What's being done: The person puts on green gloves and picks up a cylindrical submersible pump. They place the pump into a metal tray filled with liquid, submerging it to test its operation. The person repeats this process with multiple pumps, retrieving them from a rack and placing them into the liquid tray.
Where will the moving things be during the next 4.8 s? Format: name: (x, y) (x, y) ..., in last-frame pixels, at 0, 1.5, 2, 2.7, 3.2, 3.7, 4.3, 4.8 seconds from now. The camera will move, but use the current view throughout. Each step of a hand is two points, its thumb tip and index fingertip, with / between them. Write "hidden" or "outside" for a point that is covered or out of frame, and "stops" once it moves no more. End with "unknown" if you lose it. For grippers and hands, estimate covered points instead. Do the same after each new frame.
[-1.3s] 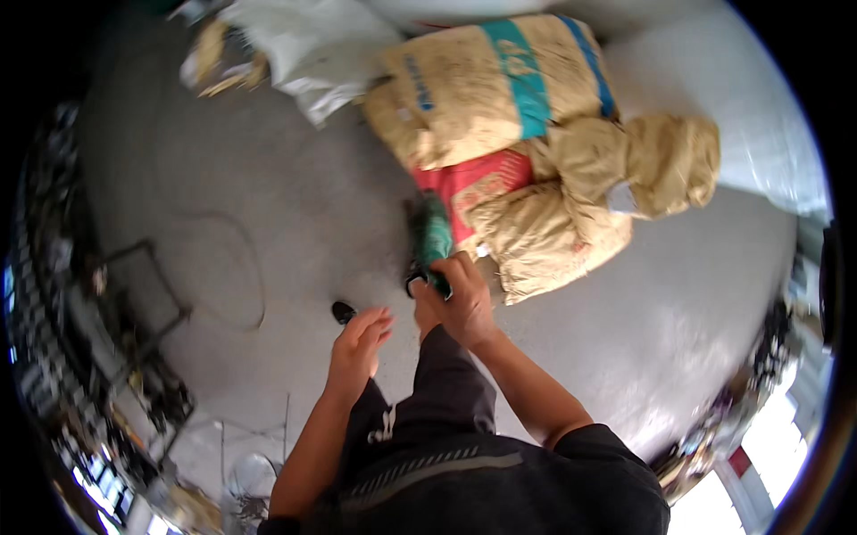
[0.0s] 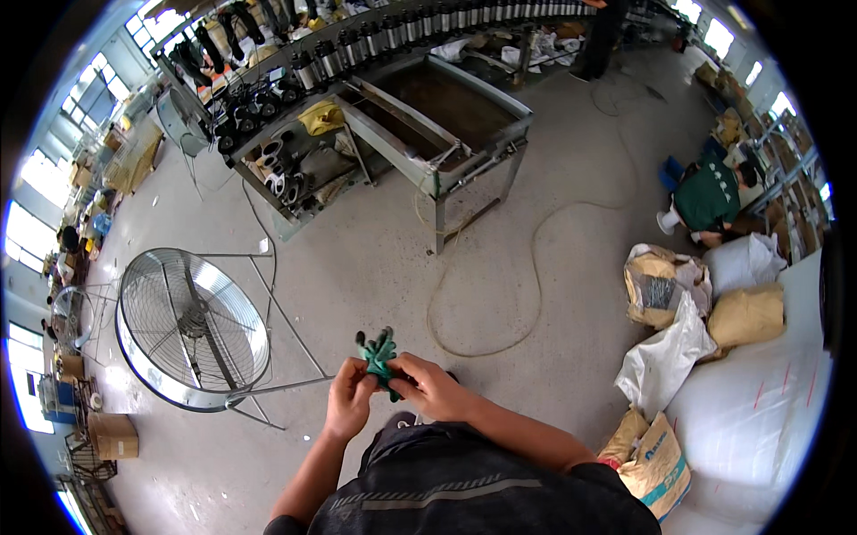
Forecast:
left hand: (374, 375)/(373, 373) (315, 69)/(333, 73) (348, 60)/(357, 52) (353, 62)/(359, 55) (347, 41)/(361, 45) (331, 28)/(342, 26) (354, 32)/(357, 27) (358, 49)/(366, 38)
right hand: (394, 387)/(388, 370) (311, 98)/(317, 98) (326, 63)/(331, 64) (316, 66)/(319, 62) (317, 59)/(325, 58) (341, 60)/(336, 68) (321, 49)/(328, 48) (307, 58)/(309, 56)

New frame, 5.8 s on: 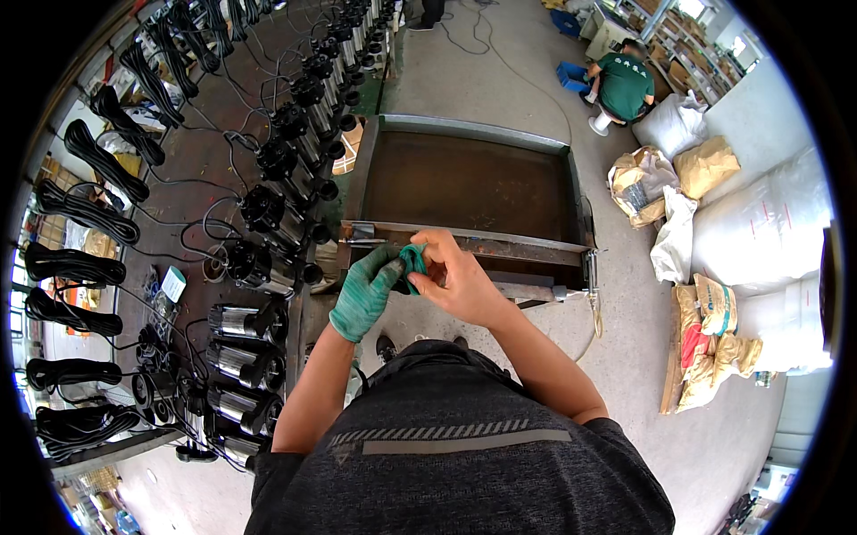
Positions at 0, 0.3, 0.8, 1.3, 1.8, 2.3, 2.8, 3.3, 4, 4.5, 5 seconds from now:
left hand: (398, 262)/(407, 258) (381, 261)/(396, 243) (428, 290)/(430, 277) (434, 278)/(436, 263) (452, 284)/(456, 271) (455, 271)/(462, 253) (412, 289)/(414, 260) (421, 289)/(424, 257) (410, 288)/(412, 263) (403, 297)/(411, 279) (425, 290)/(421, 275)
right hand: (416, 278)/(419, 243) (425, 261)/(428, 279) (416, 247)/(401, 242) (412, 242)/(402, 216) (403, 233)/(399, 214) (457, 171)/(396, 171) (466, 198)/(386, 252) (480, 202)/(368, 233) (436, 190)/(320, 268) (442, 208)/(317, 284) (425, 159)/(405, 152)

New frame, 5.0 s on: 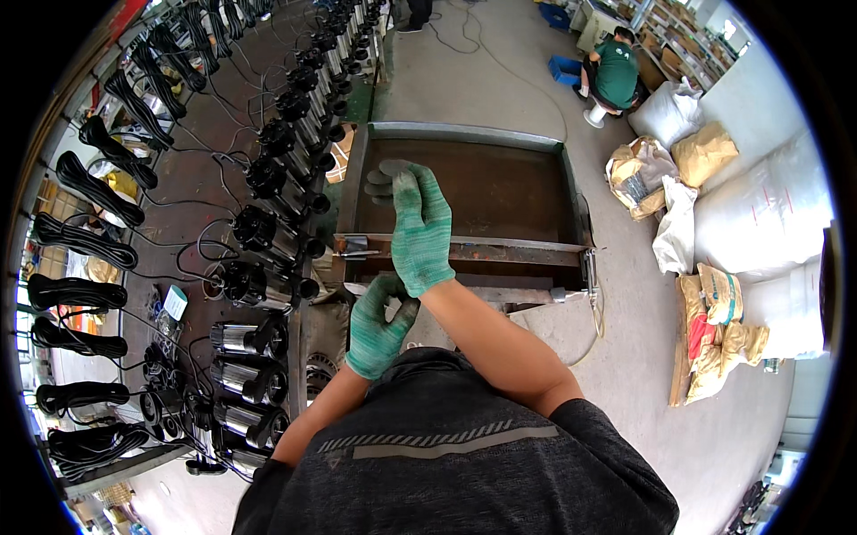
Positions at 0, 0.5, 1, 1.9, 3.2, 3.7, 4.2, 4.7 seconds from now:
black and silver cylindrical submersible pump: (258, 285) (258, 285) (258, 285) (378, 284) (429, 267) stops
left hand: (414, 304)/(410, 289) (396, 303)/(391, 294) (209, 292)/(206, 291) (267, 260)/(292, 272) (405, 276)/(385, 263) stops
right hand: (402, 175)/(383, 168) (387, 190)/(376, 187) (400, 225)/(371, 241) (449, 291)/(439, 272) (575, 296)/(589, 296) (573, 279)/(573, 277) (507, 284)/(504, 275) (505, 282)/(501, 273)

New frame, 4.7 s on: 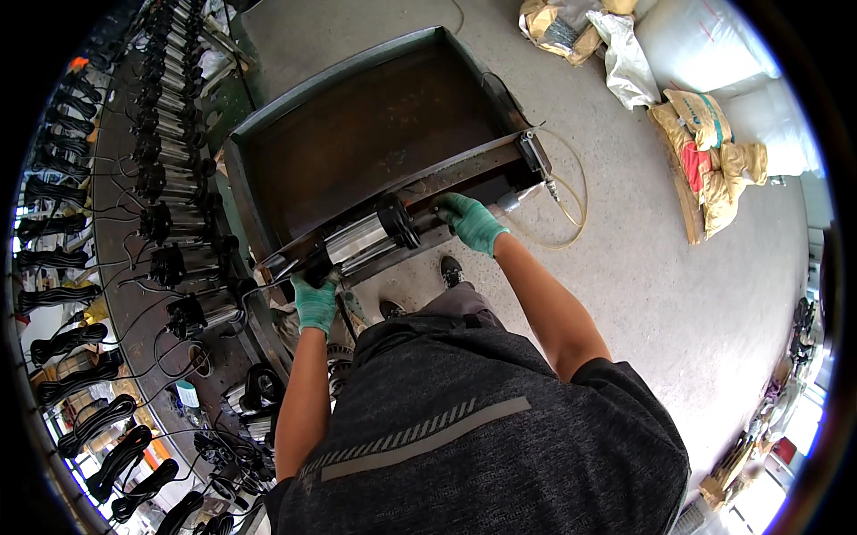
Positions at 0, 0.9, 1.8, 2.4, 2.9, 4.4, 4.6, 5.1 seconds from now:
right hand: (442, 217)/(434, 208) (436, 210)/(435, 217) (441, 208)/(436, 202) (430, 205)/(432, 205) (426, 208)/(430, 209) (518, 190)/(525, 181) (547, 187)/(560, 176) (507, 146)/(516, 134)

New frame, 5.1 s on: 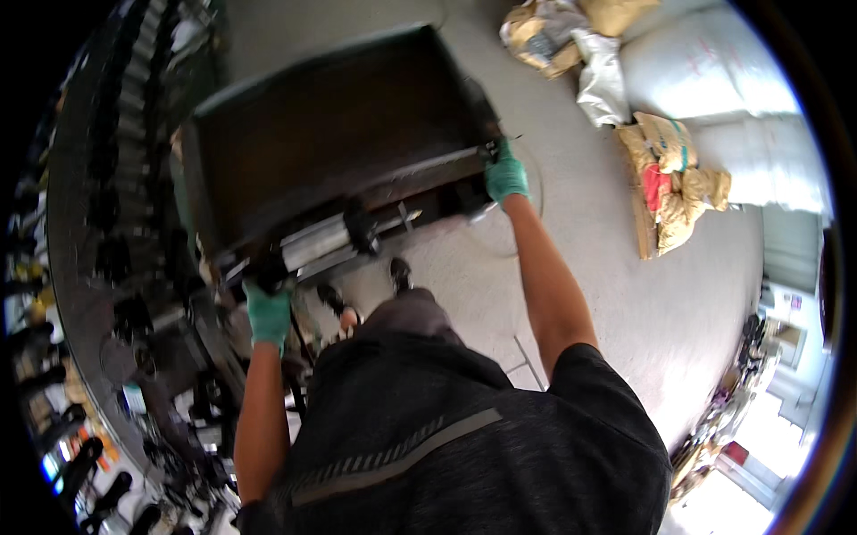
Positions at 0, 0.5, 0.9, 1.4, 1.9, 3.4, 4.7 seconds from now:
left hand: (290, 277)/(262, 263) (290, 339)/(289, 328) (329, 359)/(338, 344) (327, 360)/(340, 350) (295, 301)/(296, 294) (290, 274)/(269, 265) (280, 271)/(262, 266)
right hand: (485, 158)/(496, 147) (475, 244)/(470, 231) (452, 244)/(447, 230) (443, 245)/(438, 233) (435, 238)/(432, 222) (431, 208)/(427, 210) (498, 150)/(510, 140)

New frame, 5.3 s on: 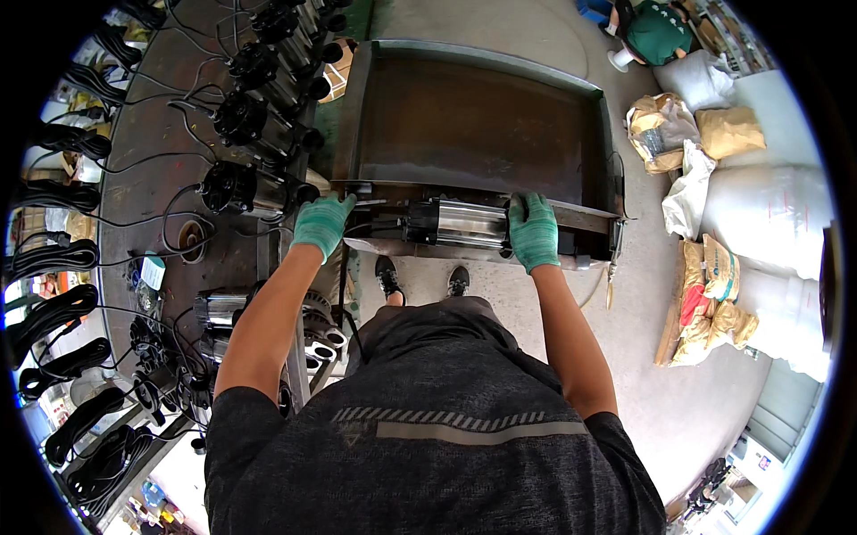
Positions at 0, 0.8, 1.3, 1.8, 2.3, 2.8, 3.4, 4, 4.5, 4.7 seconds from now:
left hand: (338, 216)/(346, 198) (351, 212)/(359, 210) (360, 210)/(367, 211) (362, 209)/(373, 207) (371, 227)/(372, 201) (362, 213)/(371, 209) (374, 223)/(368, 229) (368, 209)/(370, 214) (368, 231)/(360, 220) (371, 219)/(366, 233)

